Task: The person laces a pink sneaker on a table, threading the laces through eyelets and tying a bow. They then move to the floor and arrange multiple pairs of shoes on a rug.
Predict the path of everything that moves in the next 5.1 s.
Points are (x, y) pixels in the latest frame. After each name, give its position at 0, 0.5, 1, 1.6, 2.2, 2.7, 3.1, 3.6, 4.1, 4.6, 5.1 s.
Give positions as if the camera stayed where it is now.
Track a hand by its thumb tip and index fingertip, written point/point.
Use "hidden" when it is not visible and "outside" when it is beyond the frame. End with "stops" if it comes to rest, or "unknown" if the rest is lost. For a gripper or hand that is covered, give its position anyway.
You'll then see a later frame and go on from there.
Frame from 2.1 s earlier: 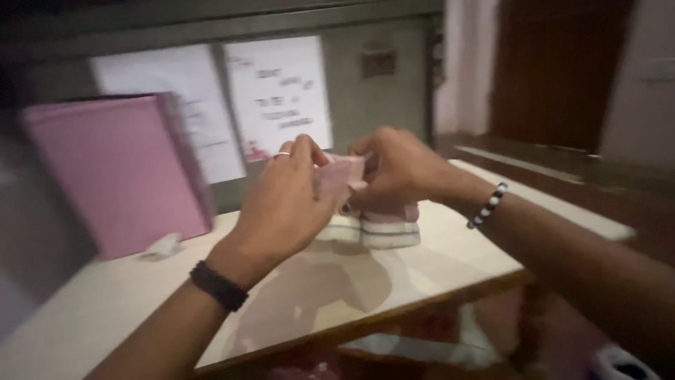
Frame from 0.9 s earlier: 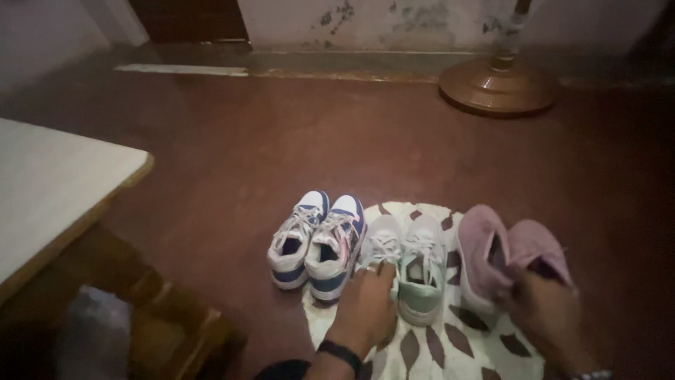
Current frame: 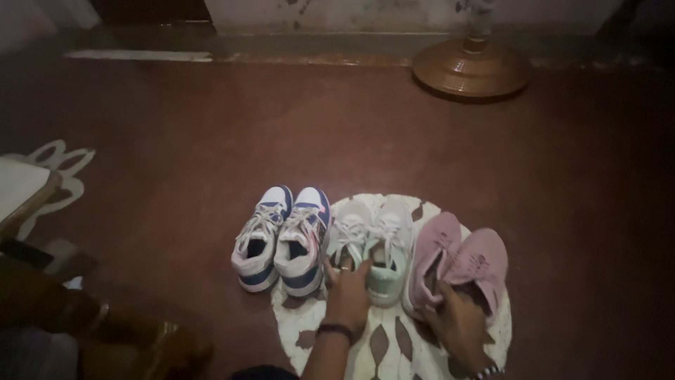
pink sneaker (left shoe): (432, 264) (387, 232) stops
pink sneaker (right shoe): (478, 277) (430, 239) stops
grey and beige sneaker (left shoe): hidden hidden outside (473, 350) outside (484, 273) (477, 282) (470, 255) stops
grey and beige sneaker (right shoe): hidden outside outside (544, 351) (571, 368) (546, 284) (534, 294) (538, 302) (465, 257) stops
blue and white sneaker (left shoe): (260, 239) (260, 239) (260, 239) (260, 239) (260, 239) (260, 239) (260, 239) (260, 239) (260, 239) (260, 239) (170, 218)
blue and white sneaker (right shoe): (303, 242) (303, 242) (303, 242) (303, 242) (303, 242) (303, 242) (303, 242) (303, 242) (303, 242) (303, 242) (236, 215)
mint green sneaker (left shoe): (347, 245) (313, 229) stops
left hand: (367, 295)/(372, 260) (449, 328)/(449, 289) outside/(532, 364) outside outside (473, 338)/(483, 321) (465, 347)/(473, 339) (450, 344)/(455, 307) (308, 289)/(313, 264) (278, 290)/(275, 262) (248, 280)/(233, 247)
right hand: (420, 310)/(434, 285) (496, 348)/(492, 304) outside/(571, 365) outside/(576, 364) outside/(616, 373) (534, 301)/(567, 285) (524, 348)/(537, 327) (507, 349)/(539, 325) (418, 305)/(433, 260) (313, 283)/(301, 232) (270, 264)/(273, 228)

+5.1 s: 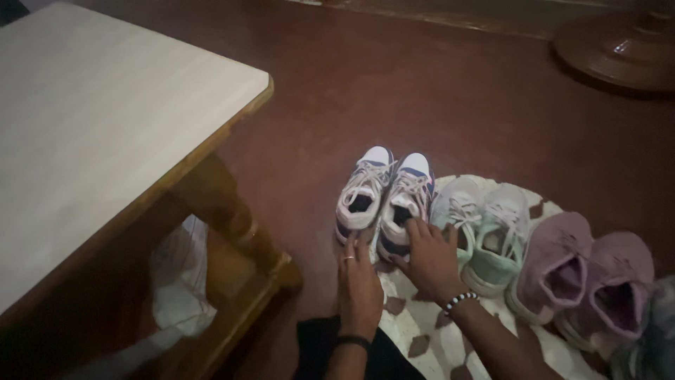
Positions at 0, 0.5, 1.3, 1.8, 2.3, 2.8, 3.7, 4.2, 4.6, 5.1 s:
blue and white sneaker (left shoe): (364, 195) (364, 192) (369, 202) (375, 204) (375, 204) (375, 204) (372, 202) (372, 196) (376, 198) (376, 202)
blue and white sneaker (right shoe): (406, 206) (404, 205) (413, 212) (419, 210) (419, 210) (419, 210) (417, 210) (418, 198) (423, 205) (423, 205)
mint green sneaker (right shoe): (498, 241) (498, 241) (498, 241) (498, 241) (498, 241) (523, 237) (509, 242) stops
left hand: (372, 269)/(366, 230) (360, 259)/(365, 218) (375, 285)/(386, 252) (408, 296)/(434, 256) (407, 292)/(406, 235) (416, 297)/(413, 235) (379, 273)/(369, 231) (382, 269)/(366, 223) (387, 278)/(374, 224) (412, 298)/(399, 231)
right hand: (393, 259)/(407, 223) (400, 259)/(400, 224) (406, 273)/(409, 229) (534, 319)/(566, 280) (531, 318)/(573, 270) (496, 279)/(497, 238) (404, 259)/(393, 220) (378, 236)/(380, 215) (386, 236)/(385, 219) (440, 280)/(451, 226)

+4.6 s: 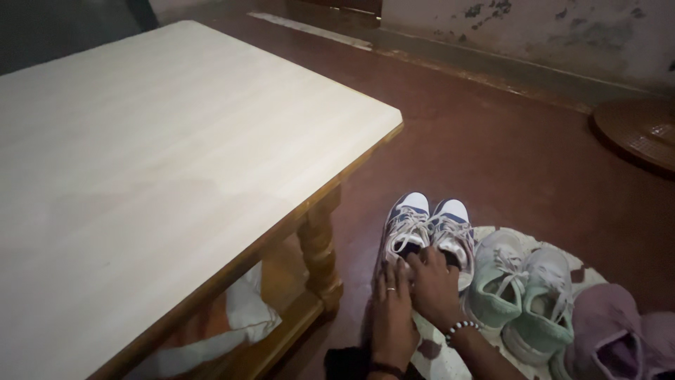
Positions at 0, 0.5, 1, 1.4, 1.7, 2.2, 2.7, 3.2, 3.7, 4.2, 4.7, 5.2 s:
blue and white sneaker (right shoe): (451, 245) (451, 245) (451, 245) (451, 245) (456, 247) (453, 247) (455, 249) (456, 261) (456, 261) (456, 261) (457, 258) (452, 273)
mint green sneaker (left shoe): (496, 281) (496, 281) (496, 281) (496, 281) (496, 281) (496, 281) (496, 281) (496, 281) (496, 281) (496, 281) (507, 288) (501, 298)
mint green sneaker (right shoe): (542, 303) (542, 303) (546, 298) (545, 297) (545, 304) (545, 304) (545, 304) (545, 304) (545, 304) (545, 304) (544, 312) (540, 321)
left hand: (406, 320)/(400, 262) (430, 345)/(424, 273) (437, 331)/(440, 275) (434, 331)/(438, 273) (436, 335)/(428, 271) (432, 332)/(422, 272) (432, 333)/(418, 273) (436, 338)/(421, 272) (430, 332)/(438, 285) (440, 348)/(463, 294) (437, 334)/(447, 292) (442, 328)/(449, 308)
right hand: (407, 276)/(408, 259) (459, 331)/(478, 276) (500, 345)/(520, 300) (498, 332)/(510, 293) (448, 301)/(453, 253) (434, 300)/(444, 256) (423, 297)/(427, 253) (486, 333)/(507, 285) (483, 357)/(502, 291) (486, 367)/(507, 292) (489, 339)/(505, 296) (490, 341)/(510, 316)

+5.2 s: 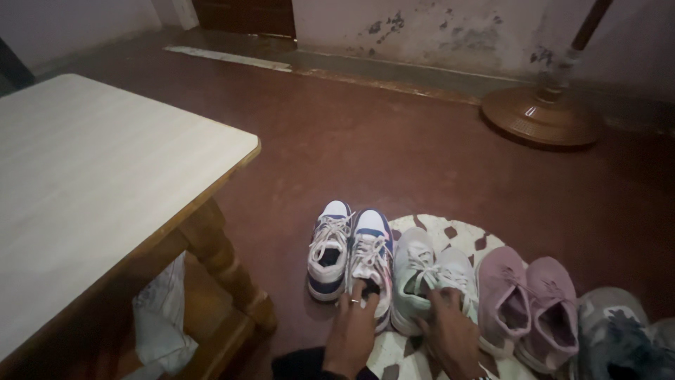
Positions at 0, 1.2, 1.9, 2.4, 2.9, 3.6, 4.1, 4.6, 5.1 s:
blue and white sneaker (left shoe): (330, 250) (330, 250) (336, 263) stops
mint green sneaker (right shoe): (455, 293) (464, 304) (465, 306) (460, 308) (460, 308) (456, 301) (459, 288) (460, 288) (455, 294)
left hand: (371, 320)/(376, 300) (373, 295)/(352, 265) (384, 307)/(345, 281) (387, 321)/(374, 282) (388, 328)/(376, 281) (382, 332)/(372, 283) (381, 329)/(373, 282) stops
right hand: (418, 321)/(431, 295) (421, 345)/(435, 297) (423, 346)/(430, 299) (432, 338)/(448, 296) (511, 369)/(526, 325) (456, 347)/(447, 307) (423, 336)/(426, 285) (423, 330)/(431, 299) (421, 328)/(428, 293)

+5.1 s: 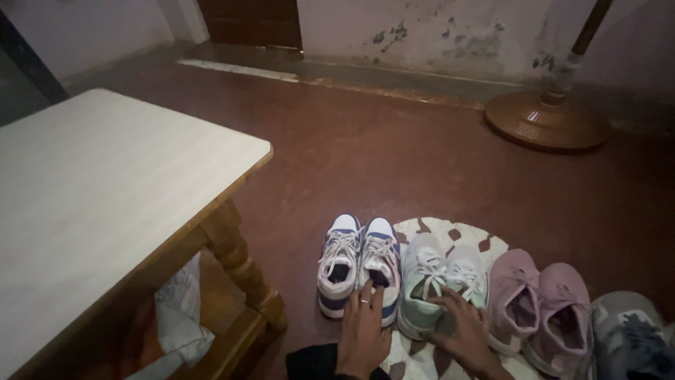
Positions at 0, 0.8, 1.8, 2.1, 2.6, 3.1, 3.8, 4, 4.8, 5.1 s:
pink sneaker (right shoe): (561, 319) (561, 319) (561, 319) (561, 319) (561, 319) (561, 319) (561, 319) (561, 319) (561, 319) (561, 305)
left hand: (389, 330)/(379, 286) (391, 329)/(382, 288) (385, 331)/(377, 290) (384, 332)/(377, 290) (385, 332)/(378, 292) (385, 331)/(377, 290) (389, 329)/(380, 288) (388, 329)/(380, 287) (380, 329)/(373, 288) (374, 329)/(367, 287)
right hand: (426, 334)/(432, 299) (440, 278)/(446, 272) (433, 277)/(443, 275) (433, 279)/(440, 275) (441, 276)/(442, 276) (445, 301)/(447, 288) (459, 375)/(472, 323) (463, 366)/(477, 317) (497, 353)/(511, 320) (512, 364)/(519, 338)

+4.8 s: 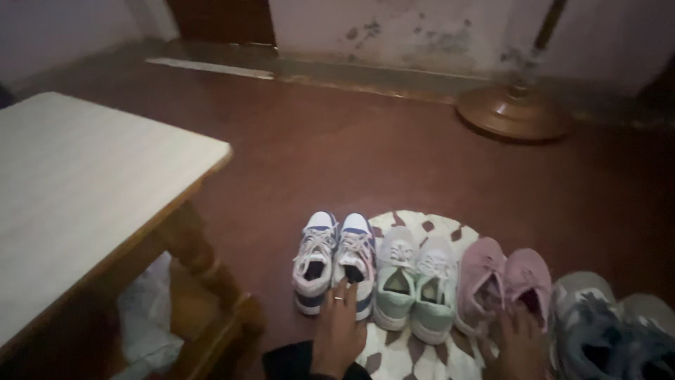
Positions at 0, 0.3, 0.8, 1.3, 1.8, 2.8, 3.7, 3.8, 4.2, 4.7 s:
pink sneaker (left shoe): (481, 285) (482, 292) (483, 311) (474, 312) stops
pink sneaker (right shoe): (527, 290) (530, 294) (533, 315) (520, 317) stops
grey and beige sneaker (right shoe): (646, 337) (646, 337) (646, 337) (646, 337) (655, 371) (660, 376) hidden hidden hidden hidden
left hand: (362, 324)/(354, 284) (356, 325)/(348, 284) (363, 332)/(350, 286) (356, 330)/(343, 284) (356, 328)/(345, 282) (362, 321)/(341, 282) (329, 294)/(318, 279) (323, 291)/(310, 275) (319, 284)/(306, 281) (314, 287)/(311, 282)
right hand: (476, 340)/(488, 307) (490, 349)/(497, 324) (490, 373)/(498, 350) outside/(548, 357) outside outside/(480, 346) (344, 277)/(340, 255) (341, 275)/(339, 255) (334, 269)/(338, 263) (338, 269)/(346, 268)

